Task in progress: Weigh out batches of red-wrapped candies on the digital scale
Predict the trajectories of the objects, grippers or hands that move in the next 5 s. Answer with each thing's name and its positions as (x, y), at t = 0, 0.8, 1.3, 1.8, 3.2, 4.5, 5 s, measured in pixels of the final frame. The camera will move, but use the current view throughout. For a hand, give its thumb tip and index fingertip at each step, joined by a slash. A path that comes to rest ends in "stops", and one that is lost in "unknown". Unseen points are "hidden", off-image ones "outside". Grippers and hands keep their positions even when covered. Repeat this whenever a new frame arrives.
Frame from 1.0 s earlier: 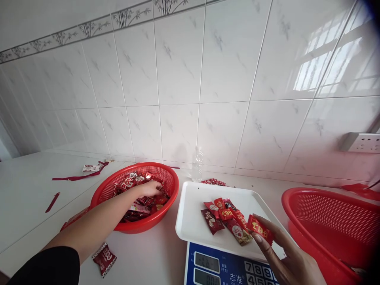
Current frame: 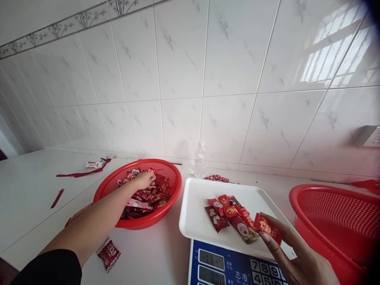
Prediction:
left hand: (157, 180)/(156, 180) (155, 188)/(154, 184) (156, 189)/(156, 184) (159, 185)/(158, 182) (166, 181)/(164, 177) (152, 181)/(148, 181) (144, 191)/(138, 179)

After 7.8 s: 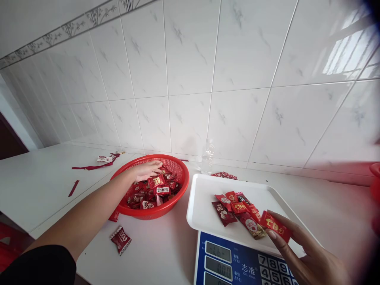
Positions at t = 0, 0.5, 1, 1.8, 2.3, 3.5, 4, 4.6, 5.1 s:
small red candy with gold lettering: (275, 226) (275, 227) (274, 227) (275, 227) (251, 235) (194, 170) (199, 174) (201, 176) (210, 180)
bunch of red and gold candy packets: (253, 222) (253, 222) (253, 222) (253, 222) (253, 222) (287, 185) hidden hidden hidden
bunch of small red and maroon candies: (229, 207) (229, 207) (229, 207) (229, 207) (229, 207) (229, 207) (229, 207) (218, 200) (268, 182)
left hand: (164, 164)/(163, 167) (144, 204)/(145, 190) (154, 193)/(157, 185) (172, 163)/(168, 156) (257, 241)/(259, 240) (196, 173)/(198, 184) (200, 175)/(204, 183) (203, 179)/(205, 192) (210, 180)/(216, 190)
right hand: (270, 232)/(267, 214) (270, 233)/(267, 215) (270, 233)/(267, 215) (270, 234)/(267, 215) (263, 243)/(258, 217) (276, 185)/(278, 184) (273, 193)/(272, 186) (205, 205)/(205, 194) (264, 191)/(260, 185)

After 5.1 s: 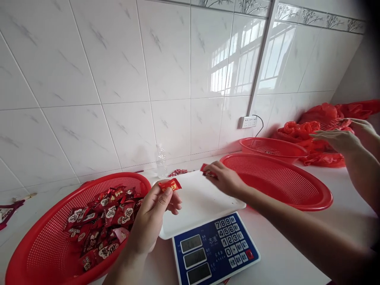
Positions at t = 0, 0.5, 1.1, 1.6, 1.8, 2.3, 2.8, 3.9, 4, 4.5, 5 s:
small red candy with gold lettering: (170, 185) (183, 196) (196, 200) stops
long pink candy packet: (121, 234) (121, 234) (121, 234) hidden hidden hidden (111, 214) (195, 193) (195, 191) (198, 186) (198, 186)
dark red candy with white emblem: hidden hidden hidden hidden hidden hidden (96, 218) (189, 205) (195, 207) stops
left hand: (171, 186)/(177, 193) (184, 194)/(187, 196) (184, 200)/(186, 197) (146, 214)/(145, 220) (126, 242)/(134, 236) (106, 235)/(117, 227) (108, 206)/(111, 203) (193, 190)/(189, 182) (193, 193)/(188, 184) (189, 191)/(189, 190) (212, 205)/(202, 188)
right hand: (207, 176)/(203, 173) (227, 175)/(224, 170) (197, 195)/(203, 207) (209, 198)/(208, 199) (211, 200)/(209, 200) (212, 202)/(209, 202) (212, 203)/(209, 203) (214, 197)/(210, 200) stops

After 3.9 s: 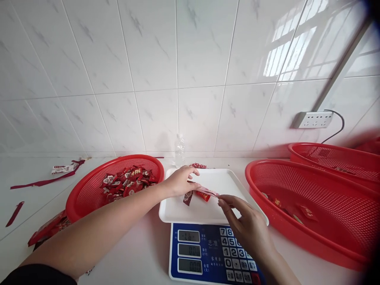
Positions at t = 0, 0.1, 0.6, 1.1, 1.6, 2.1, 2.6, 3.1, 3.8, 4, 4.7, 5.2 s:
long pink candy packet: (203, 189) (204, 188) (208, 181) stops
dark red candy with white emblem: (188, 198) (194, 204) stops
bunch of dark red candies with white emblems: hidden hidden hidden hidden hidden hidden (130, 189) (136, 173) (196, 179) (197, 187) (208, 188) (207, 189)
left hand: (201, 185)/(200, 177) (201, 189)/(199, 178) (199, 186)/(200, 185) (219, 207)/(215, 187) (141, 194)/(142, 193) (117, 222)/(133, 206) (133, 200)/(138, 188) (144, 183)/(146, 175) (200, 191)/(200, 176) (197, 199)/(199, 180) (209, 186)/(205, 175) (217, 193)/(214, 183)
right hand: (222, 200)/(217, 201) (222, 200)/(217, 201) (220, 200)/(215, 202) (220, 201)/(215, 202) (219, 205)/(215, 203) (215, 205)/(213, 203) (216, 205)/(214, 204) (216, 204)/(214, 204) (218, 202)/(212, 201) (213, 207)/(206, 203) (218, 203)/(213, 195) (223, 198)/(218, 190)

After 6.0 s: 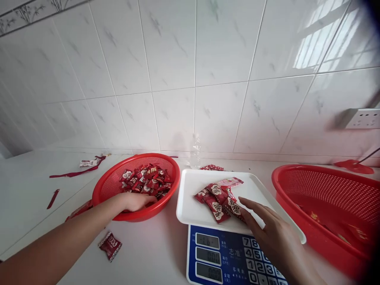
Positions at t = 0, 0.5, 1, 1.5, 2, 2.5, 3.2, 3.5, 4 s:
bunch of shiny red candy packets: hidden (149, 199) (152, 189) (185, 180) (242, 212) (243, 205) (238, 214) (242, 222) (246, 224)
left hand: (151, 211)/(156, 209) (150, 209)/(151, 207) (154, 197)/(162, 182) (191, 186)/(187, 171) (245, 212)/(235, 198) (211, 191)/(213, 184) (235, 204)/(241, 214) (253, 227)/(248, 243) (253, 226)/(238, 239)
right hand: (242, 208)/(237, 199) (241, 209)/(237, 200) (240, 209)/(237, 201) (242, 213)/(234, 204) (258, 219)/(250, 225) (263, 214)/(255, 208) (268, 228)/(257, 208) (253, 232)/(244, 245) (251, 229)/(243, 247)

